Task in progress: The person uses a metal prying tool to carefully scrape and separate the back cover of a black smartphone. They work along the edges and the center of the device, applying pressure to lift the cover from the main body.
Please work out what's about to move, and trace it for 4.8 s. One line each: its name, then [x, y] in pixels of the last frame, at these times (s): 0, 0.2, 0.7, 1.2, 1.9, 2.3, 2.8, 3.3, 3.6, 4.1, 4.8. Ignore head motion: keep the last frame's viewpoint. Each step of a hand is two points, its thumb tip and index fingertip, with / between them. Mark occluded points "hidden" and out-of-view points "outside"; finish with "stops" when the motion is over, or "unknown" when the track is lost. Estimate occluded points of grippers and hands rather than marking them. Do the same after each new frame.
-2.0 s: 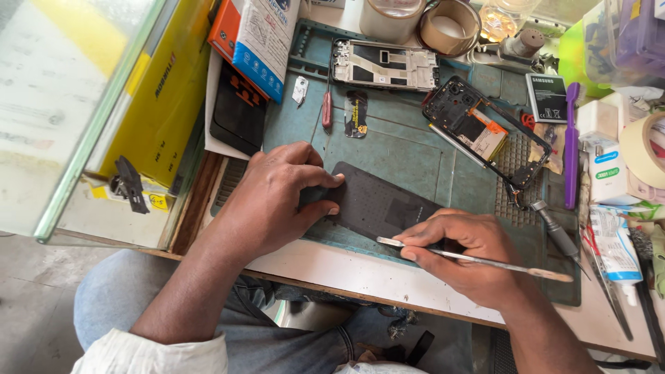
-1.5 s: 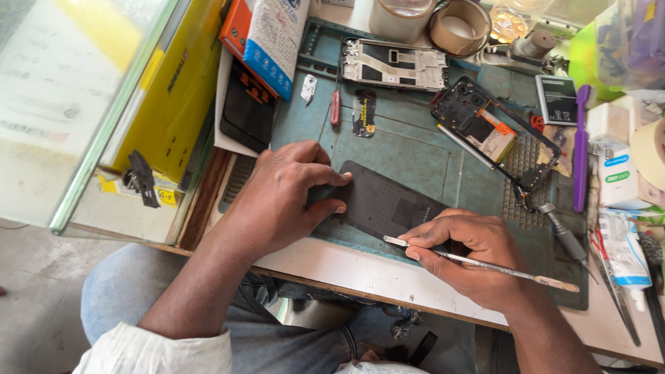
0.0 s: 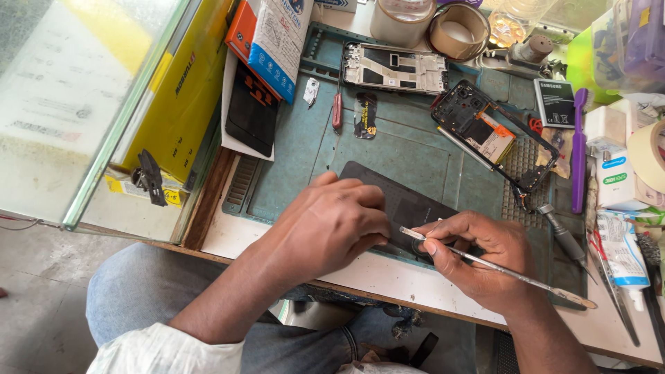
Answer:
left hand: [379, 242]/[379, 239] [383, 236]/[384, 234] [368, 229]/[370, 229] [328, 209]/[314, 206] [335, 207]/[326, 198] stops
right hand: [431, 245]/[434, 239] [431, 244]/[434, 239] [434, 248]/[435, 242] [437, 261]/[435, 251] [434, 260]/[433, 251] [423, 259]/[424, 249] [422, 257]/[426, 251] [419, 257]/[420, 250] stops

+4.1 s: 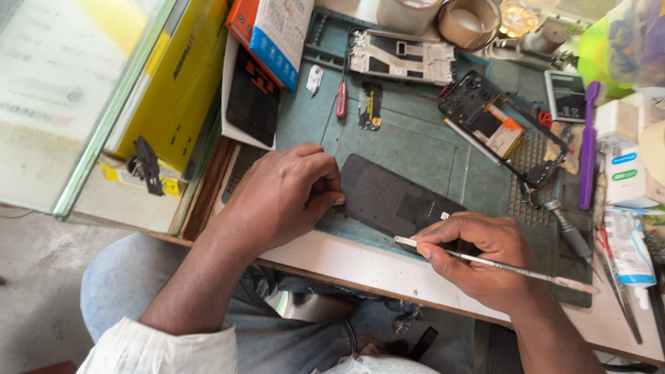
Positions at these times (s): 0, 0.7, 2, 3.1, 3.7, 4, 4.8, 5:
metal prying tool: [496, 265] [490, 263] [490, 265] [484, 256] [485, 257] [482, 256] [484, 261] [481, 262]

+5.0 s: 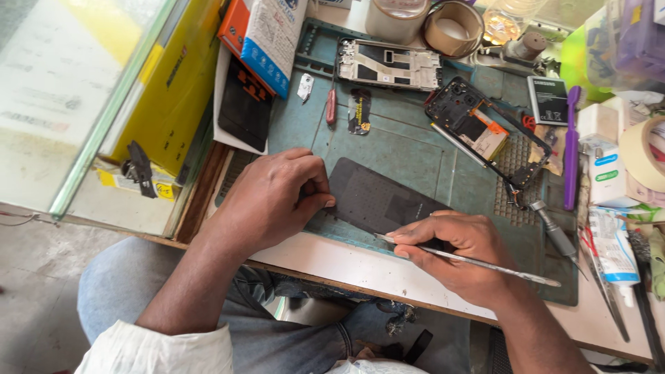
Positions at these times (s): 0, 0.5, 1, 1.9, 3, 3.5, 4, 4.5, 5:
metal prying tool: [469, 260] [468, 258] [496, 260] [475, 267] [468, 266] [492, 268] [484, 270] stops
left hand: [325, 202]/[315, 196] [325, 202]/[315, 197] [342, 230]/[339, 224] [310, 195]/[324, 191] [320, 202]/[318, 193] stops
right hand: [403, 253]/[404, 242] [404, 250]/[408, 240] [432, 242]/[432, 233] [412, 256]/[412, 242] [408, 256]/[407, 246] [421, 257]/[422, 249] [416, 260]/[415, 250] stops

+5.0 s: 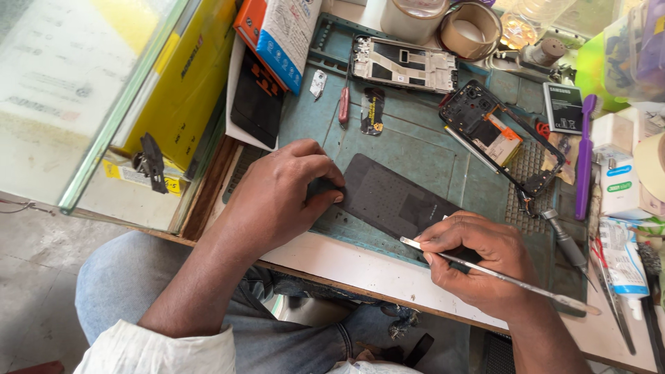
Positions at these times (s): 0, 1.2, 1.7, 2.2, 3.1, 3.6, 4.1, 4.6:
metal prying tool: [500, 275] [488, 271] [503, 271] [498, 268] [485, 262] [496, 264] [515, 255] [492, 275]
left hand: [334, 198]/[335, 188] [333, 200]/[334, 191] [387, 238]/[387, 233] [331, 192]/[334, 194] [341, 206]/[348, 187] [343, 206]/[347, 188] [345, 206]/[349, 175] [345, 207]/[346, 177]
right hand: [429, 261]/[428, 248] [420, 256]/[422, 248] [431, 244]/[430, 235] [431, 244]/[429, 235] [433, 240]/[421, 221] [439, 246]/[432, 226] [472, 224]/[470, 199] [432, 259]/[425, 248]

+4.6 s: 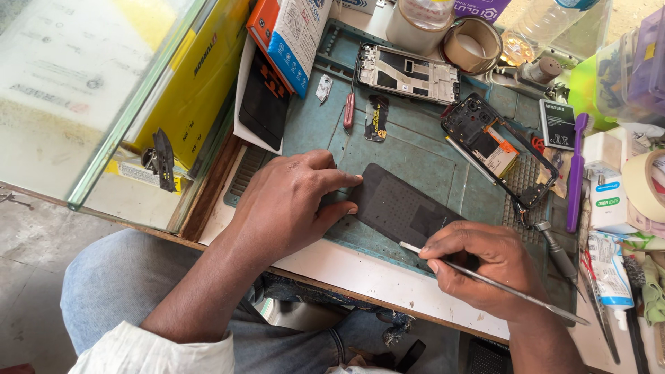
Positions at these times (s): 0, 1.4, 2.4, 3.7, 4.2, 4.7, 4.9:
metal prying tool: [494, 284] [486, 281] [481, 280] [488, 280] [483, 276] [489, 279] [482, 276]
right hand: [435, 267]/[428, 255] [426, 263]/[420, 250] [426, 264]/[421, 251] [426, 263]/[424, 253] [424, 262]/[419, 249] [425, 265]/[424, 253] [422, 260]/[418, 249]

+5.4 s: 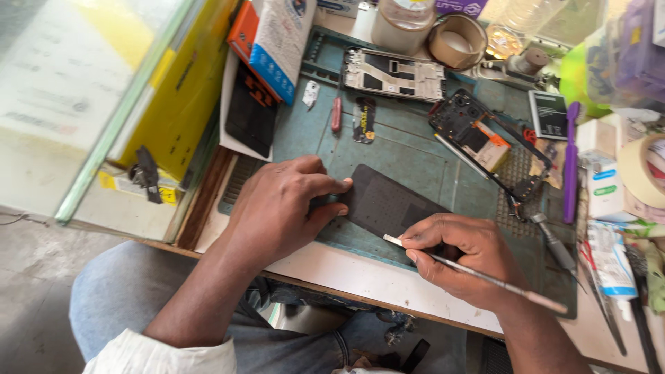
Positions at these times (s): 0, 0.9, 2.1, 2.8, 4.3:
metal prying tool: [475, 273] [462, 273] [462, 269] [463, 268] [463, 278]

